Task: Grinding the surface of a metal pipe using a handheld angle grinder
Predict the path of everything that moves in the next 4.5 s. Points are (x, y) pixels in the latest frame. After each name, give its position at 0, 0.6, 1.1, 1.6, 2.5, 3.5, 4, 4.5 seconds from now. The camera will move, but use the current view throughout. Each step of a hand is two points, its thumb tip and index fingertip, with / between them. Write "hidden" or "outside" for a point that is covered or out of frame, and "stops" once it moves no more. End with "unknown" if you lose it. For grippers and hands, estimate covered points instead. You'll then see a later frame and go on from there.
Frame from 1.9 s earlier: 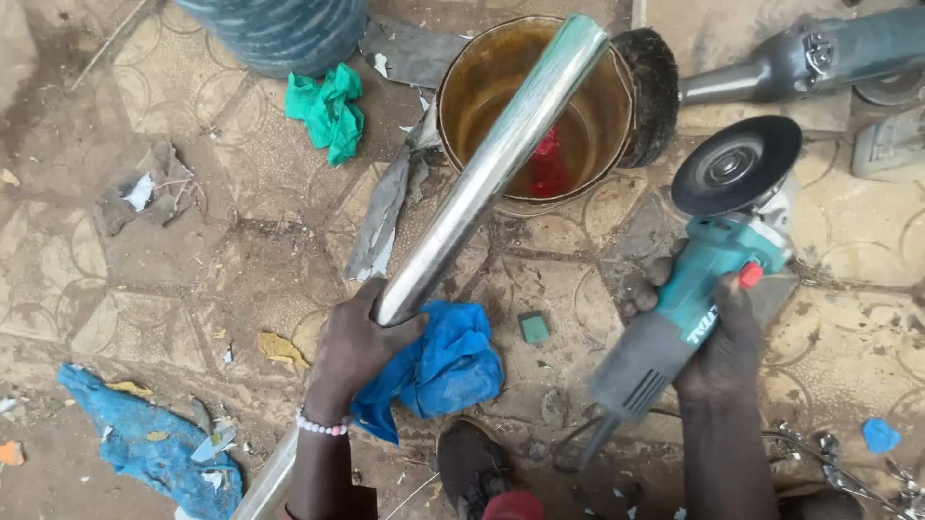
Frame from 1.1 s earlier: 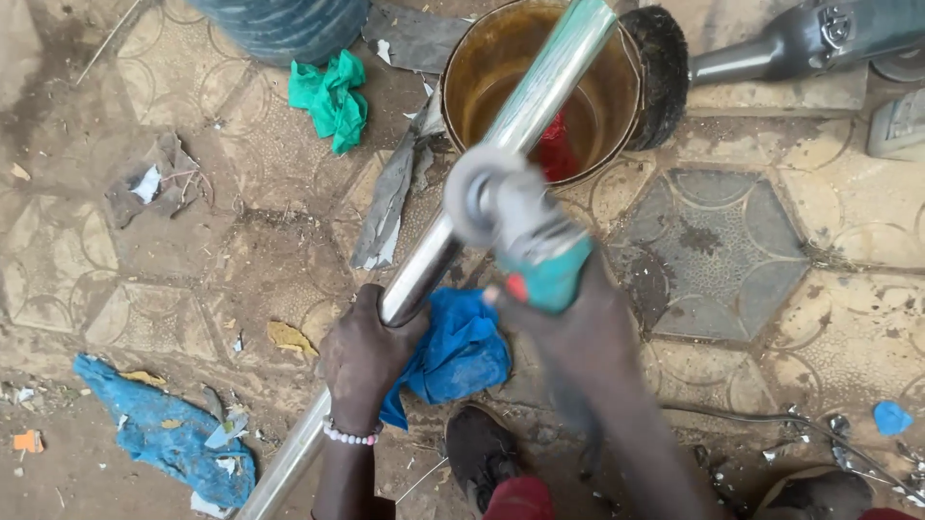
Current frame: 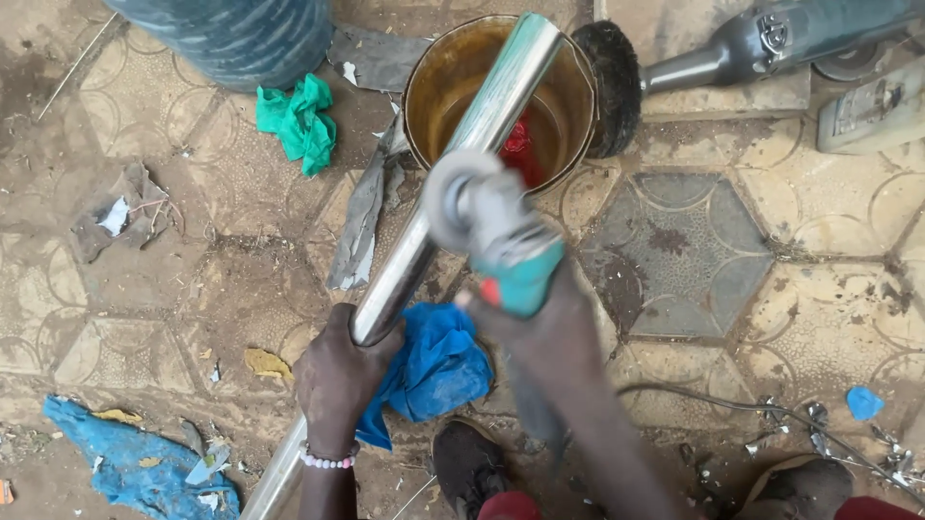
teal angle grinder with red switch: (517, 274) (471, 289) (652, 60) (704, 73) (603, 145) (560, 261) (558, 244) (596, 203)
left hand: (403, 325)/(359, 329) (410, 323)/(364, 328) (417, 319)/(369, 327) (407, 323)/(364, 326) (409, 319)/(365, 310) (403, 321)/(353, 325) (410, 324)/(362, 328) (409, 324)/(366, 328)
right hand: (461, 302)/(521, 246) (420, 324)/(493, 268) (571, 80)/(593, 25) (619, 125)/(698, 35) (542, 211)/(590, 130) (534, 308)/(559, 241) (531, 287)/(561, 227) (545, 257)/(595, 176)

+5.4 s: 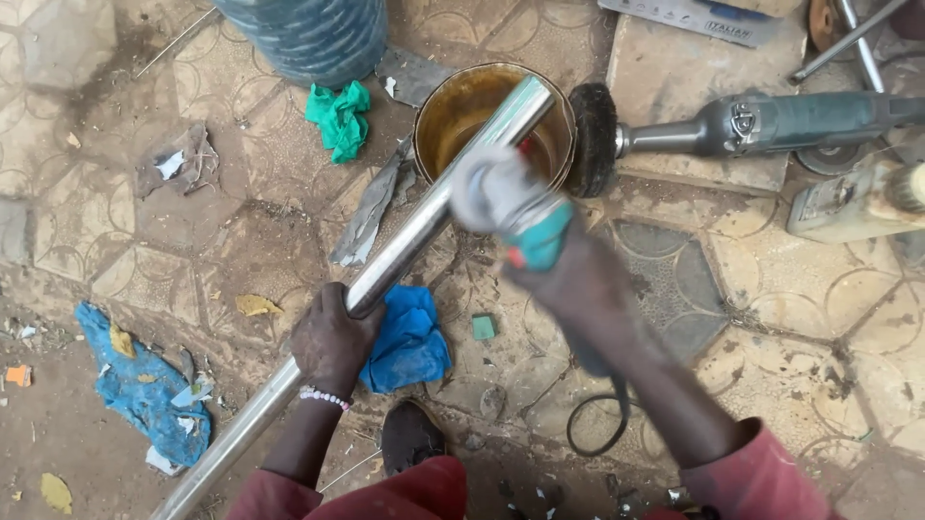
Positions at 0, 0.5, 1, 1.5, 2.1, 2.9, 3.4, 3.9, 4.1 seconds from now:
teal angle grinder with red switch: (541, 243) (572, 214) (584, 189) (605, 189) (617, 298) (639, 327) (616, 325) (611, 323) (610, 320)
left hand: (384, 301)/(346, 297) (375, 319)/(348, 299) (382, 311)/(349, 300) (369, 313)/(346, 301) (369, 315)/(342, 294) (369, 313)/(341, 295) (376, 318)/(350, 305) (376, 321)/(353, 301) (378, 306)/(355, 293)
right hand: (487, 275)/(550, 223) (514, 239)/(579, 195) (528, 205)/(585, 168) (555, 199)/(605, 158) (587, 303)/(593, 279) (613, 322)/(623, 293) (587, 339)/(595, 315) (582, 337)/(590, 313) (582, 339)/(589, 319)

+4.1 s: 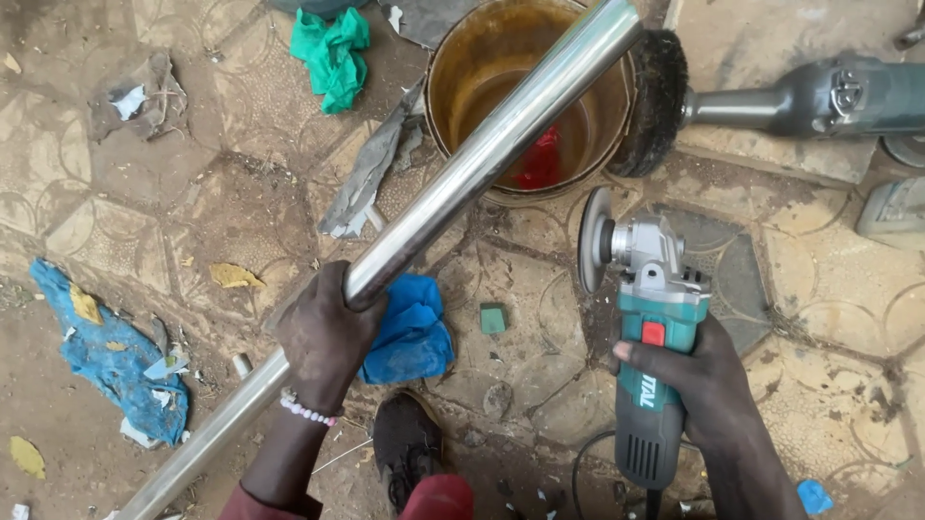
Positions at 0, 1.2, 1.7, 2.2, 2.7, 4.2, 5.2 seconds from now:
shiny steel pipe: (371, 276) (371, 254) (382, 261) stops
teal angle grinder with red switch: (655, 332) (664, 330) (631, 314) (637, 218) (626, 249) (562, 290) (600, 217)
left hand: (379, 293)/(353, 275) (384, 284)/(363, 242) (391, 278)/(364, 261) (391, 279)/(362, 263) (389, 277)/(360, 266) (389, 284)/(361, 265) (396, 283)/(363, 267)
right hand: (620, 352)/(627, 327) (624, 357)/(639, 307) (590, 340)/(606, 289) (573, 253)/(616, 192) (570, 269)/(608, 226) (506, 324)/(552, 267) (536, 237)/(580, 193)

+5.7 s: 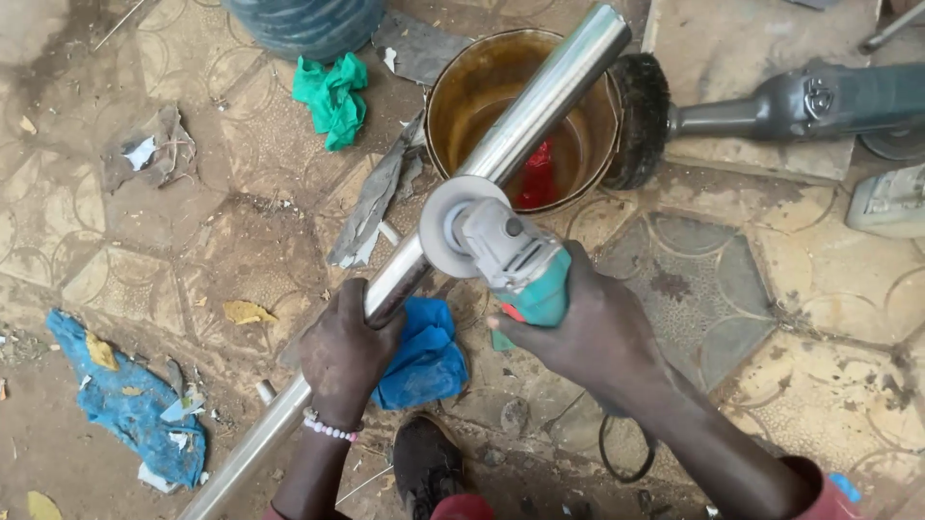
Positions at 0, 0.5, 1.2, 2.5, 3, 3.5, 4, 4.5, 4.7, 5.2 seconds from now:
teal angle grinder with red switch: (538, 292) (634, 212) (536, 288) (673, 160) (698, 239) (535, 307) (654, 150) (531, 266) (645, 161) (576, 213)
left hand: (399, 311)/(367, 299) (394, 315)/(369, 297) (396, 310)/(367, 297) (398, 312)/(368, 302) (399, 315)/(364, 297) (402, 309)/(369, 297) (400, 308)/(372, 301) (400, 307)/(367, 295) (397, 309)/(365, 301) (383, 319)/(350, 299)
right hand: (492, 328)/(541, 262) (561, 247)/(643, 193) (494, 325)/(535, 265) (604, 180)/(663, 139) (656, 255)/(682, 221) (500, 370)/(542, 282) (568, 175)/(648, 107) (477, 298)/(528, 242) (570, 185)/(640, 138) (525, 247)/(583, 201)

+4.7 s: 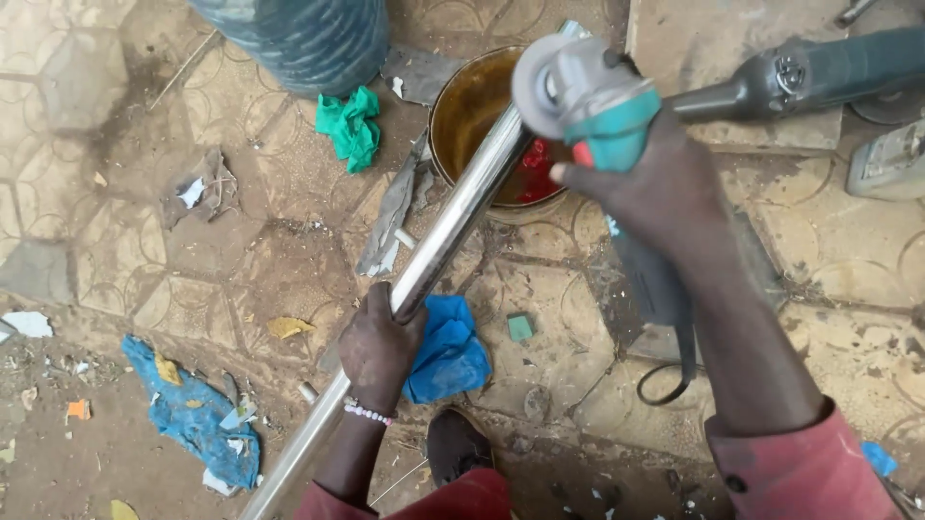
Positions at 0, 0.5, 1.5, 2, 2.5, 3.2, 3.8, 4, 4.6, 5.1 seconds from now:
shiny steel pipe: (410, 290) (403, 291) (409, 292) (409, 296) (409, 296) (400, 323) stops
teal angle grinder with red switch: (619, 147) (563, 198) (553, 215) (500, 277) (615, 167) (586, 206) (614, 149) (633, 154) (607, 197) (564, 218)
left hand: (421, 306)/(392, 300) (410, 317)/(380, 300) (414, 313)/(389, 293) (417, 317)/(388, 302) (417, 314)/(391, 300) (409, 340)/(384, 328) (416, 338)/(382, 332) (416, 341)/(382, 333) (416, 339)/(382, 333) (412, 339)/(380, 325)
right hand: (554, 175)/(615, 129) (519, 230)/(570, 189) (501, 246)/(568, 193) (458, 300)/(523, 265) (549, 178)/(609, 131) (525, 225)/(598, 181) (549, 167)/(630, 120) (570, 167)/(648, 120) (548, 210)/(627, 161) (502, 243)/(559, 203)

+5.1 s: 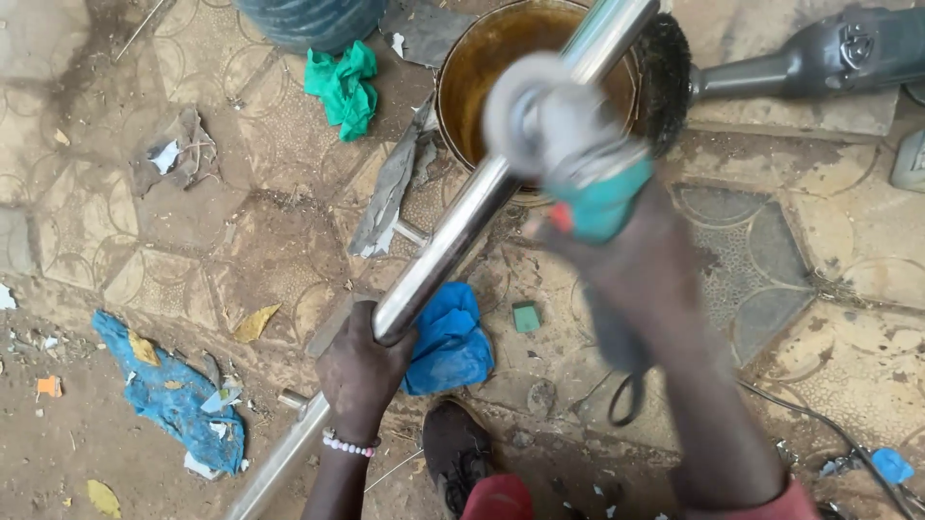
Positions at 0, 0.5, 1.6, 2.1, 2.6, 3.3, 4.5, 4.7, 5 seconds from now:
shiny steel pipe: (402, 305) (395, 308) (382, 303) (382, 301) (383, 296) (380, 291) (373, 298) (379, 294) (385, 295)
teal angle grinder with red switch: (600, 202) (530, 299) (567, 240) (564, 227) (508, 276) (504, 289) (473, 319) (488, 296) (628, 164)
right hand: (527, 229)/(592, 185) (473, 328)/(532, 275) (502, 260)/(579, 206) (494, 246)/(566, 200) (454, 306)/(512, 244) (445, 320)/(510, 262) (427, 349)/(483, 304) (439, 322)/(495, 283) (551, 189)/(629, 123)

